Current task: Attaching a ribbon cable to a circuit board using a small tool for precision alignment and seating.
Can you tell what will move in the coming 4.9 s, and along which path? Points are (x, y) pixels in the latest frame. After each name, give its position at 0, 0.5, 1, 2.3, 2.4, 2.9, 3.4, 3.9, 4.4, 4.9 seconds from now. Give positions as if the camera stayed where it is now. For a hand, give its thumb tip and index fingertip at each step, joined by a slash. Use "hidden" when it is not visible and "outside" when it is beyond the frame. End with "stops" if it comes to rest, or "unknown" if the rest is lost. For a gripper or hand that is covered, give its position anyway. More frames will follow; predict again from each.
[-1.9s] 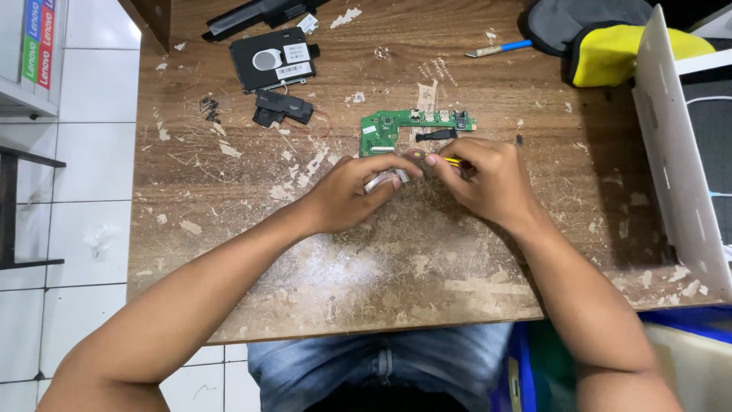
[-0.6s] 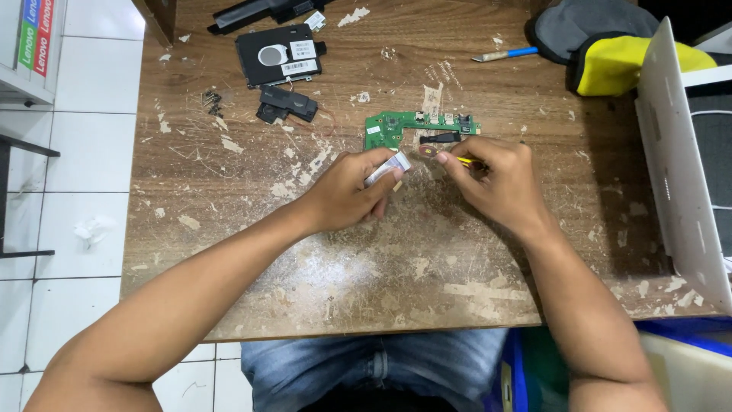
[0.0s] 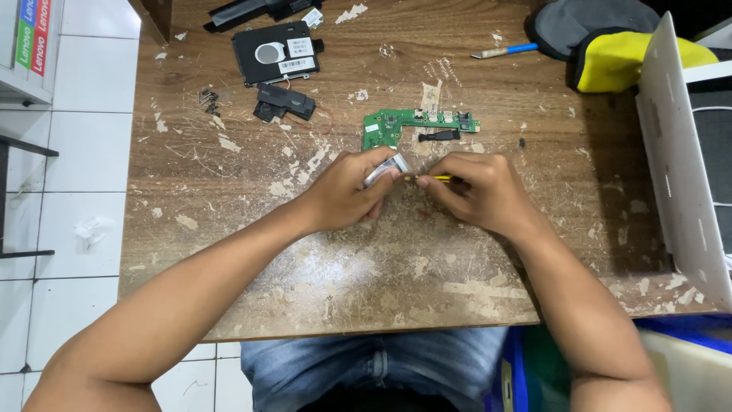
white ribbon cable with blue end: (382, 173) (382, 173) (391, 183) (391, 195) (392, 194) (388, 195) (379, 202) (378, 205) (389, 206) (395, 204)
yellow pencil-like tool: (444, 179) (449, 172) (445, 170) (442, 182) (444, 184) (445, 192) (436, 199) (434, 206) (436, 201) (441, 192)
left hand: (390, 176)/(406, 177) (395, 174)/(411, 175) (399, 184)/(405, 187) (402, 199)/(404, 200) (403, 201)/(406, 201) (403, 208)/(409, 202) (397, 217)/(405, 209) (391, 219)/(397, 211) (400, 223)/(405, 216) (400, 225)/(409, 215)
right hand: (421, 177)/(424, 181) (426, 171)/(428, 179) (427, 173)/(432, 175) (420, 182)/(434, 187) (419, 185)/(432, 190) (421, 189)/(434, 197) (413, 199)/(426, 202) (413, 206)/(427, 210) (418, 202)/(433, 208) (422, 197)/(438, 196)

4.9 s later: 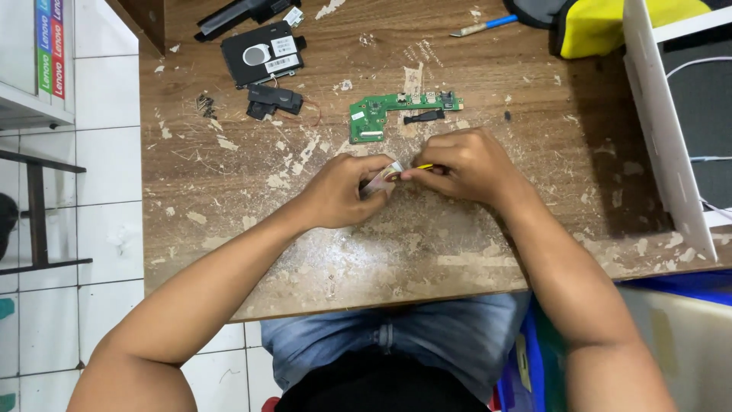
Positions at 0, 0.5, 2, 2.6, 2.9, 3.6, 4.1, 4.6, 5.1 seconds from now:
yellow pencil-like tool: (423, 167) (417, 152) (421, 138) (421, 144) (419, 148) (423, 143) (428, 137) (433, 137) (428, 143)
left hand: (387, 202)/(394, 191) (379, 185)/(390, 177) (378, 180)/(388, 171) (378, 179)/(382, 174) (377, 180)/(384, 173) (380, 177)/(387, 180) (378, 174)/(392, 173) stops
right hand: (405, 173)/(421, 171) (395, 165)/(424, 157) (402, 140)/(429, 146) (399, 144)/(424, 153) (396, 147)/(417, 159) (397, 140)/(422, 153) (405, 140)/(427, 146) (410, 140)/(426, 146) (404, 151)/(419, 151)

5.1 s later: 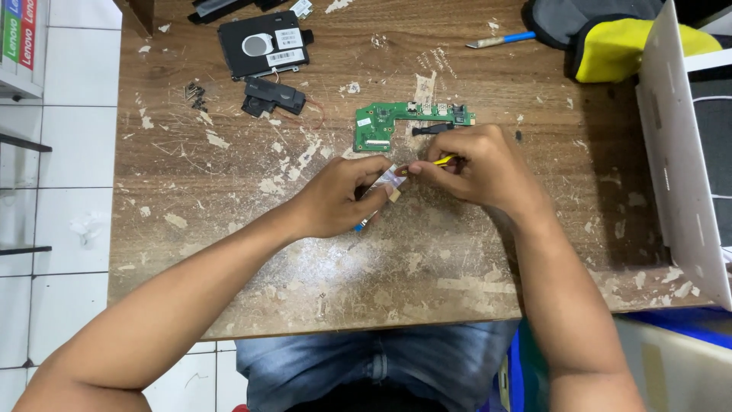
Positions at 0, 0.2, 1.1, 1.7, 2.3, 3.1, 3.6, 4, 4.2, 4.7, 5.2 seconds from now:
left hand: (382, 189)/(392, 188) (383, 190)/(391, 188) (402, 183)/(405, 180) (384, 187)/(392, 183) (383, 194)/(393, 189) (386, 192)/(399, 184) (385, 191)/(395, 186) (387, 192)/(398, 186) (386, 191)/(395, 184) (385, 196)/(403, 172) (393, 187)/(412, 158)

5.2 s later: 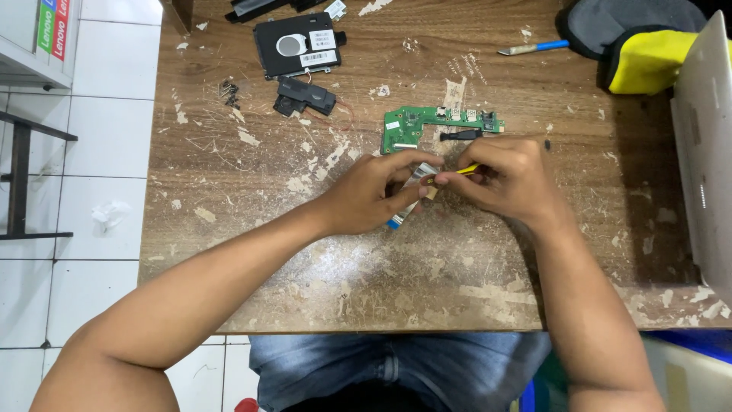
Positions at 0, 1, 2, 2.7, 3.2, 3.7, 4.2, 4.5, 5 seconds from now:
yellow pencil-like tool: (465, 171) (480, 152) (451, 177) (449, 177) (469, 176) (467, 171) (466, 170) (462, 167) (459, 164)
left hand: (423, 191)/(443, 163) (425, 193)/(436, 182) unknown
right hand: (437, 177)/(460, 177) (450, 150)/(479, 158) (442, 184)/(442, 185) (446, 186)/(438, 182) (451, 179)/(447, 177) (436, 173)/(438, 171) (444, 178)/(443, 174) (439, 167)/(446, 175) (442, 165)/(454, 169)

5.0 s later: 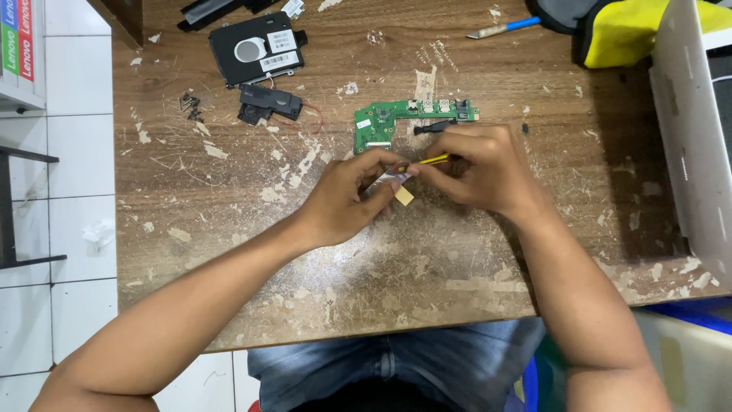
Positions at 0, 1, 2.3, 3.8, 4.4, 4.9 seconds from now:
white ribbon cable with blue end: (387, 183) (387, 179) (383, 170) stops
yellow pencil-like tool: (432, 160) (434, 155) (442, 141) (439, 155) (448, 148) (435, 161)
left hand: (392, 189)/(407, 169) (392, 185)/(406, 169) (388, 175)/(401, 151) (385, 171)/(402, 167) stops
right hand: (416, 163)/(429, 165) (414, 159)/(430, 164) (421, 141)/(437, 150) (419, 154)/(435, 163) (421, 153)/(439, 162) (412, 162)/(428, 171)

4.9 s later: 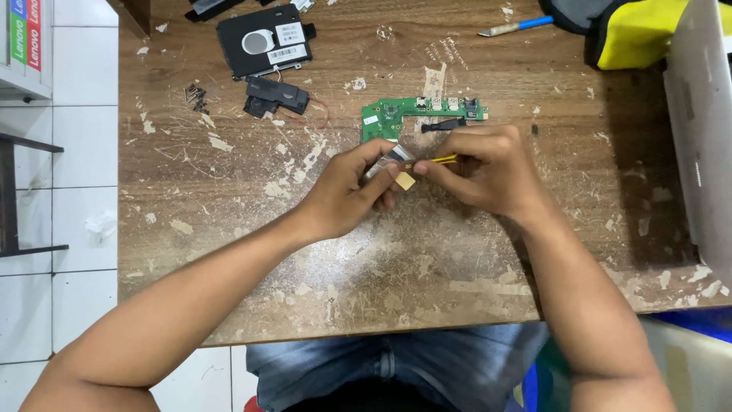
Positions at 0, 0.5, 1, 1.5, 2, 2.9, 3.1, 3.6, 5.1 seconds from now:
white ribbon cable with blue end: (385, 164) (383, 164) (384, 171) (385, 170) (389, 175) (386, 172) (386, 171) (388, 169) (393, 184)
yellow pencil-like tool: (441, 160) (443, 156) (442, 150) (449, 143) (462, 134) (468, 135) (455, 146) stops
left hand: (387, 168)/(403, 166) (390, 168)/(406, 162) (394, 178)/(409, 169) (392, 174)/(407, 165) (395, 179)/(411, 173) (395, 174)/(418, 161) (396, 173)/(420, 154) (394, 175)/(404, 142) (402, 191)/(407, 162)
right hand: (418, 161)/(435, 170) (421, 157)/(436, 165) (419, 155)/(435, 161) (422, 146)/(439, 158) (434, 138)/(452, 148) (438, 137)/(458, 150) (428, 142)/(444, 156) (433, 158)/(428, 154) (421, 181)/(420, 173)

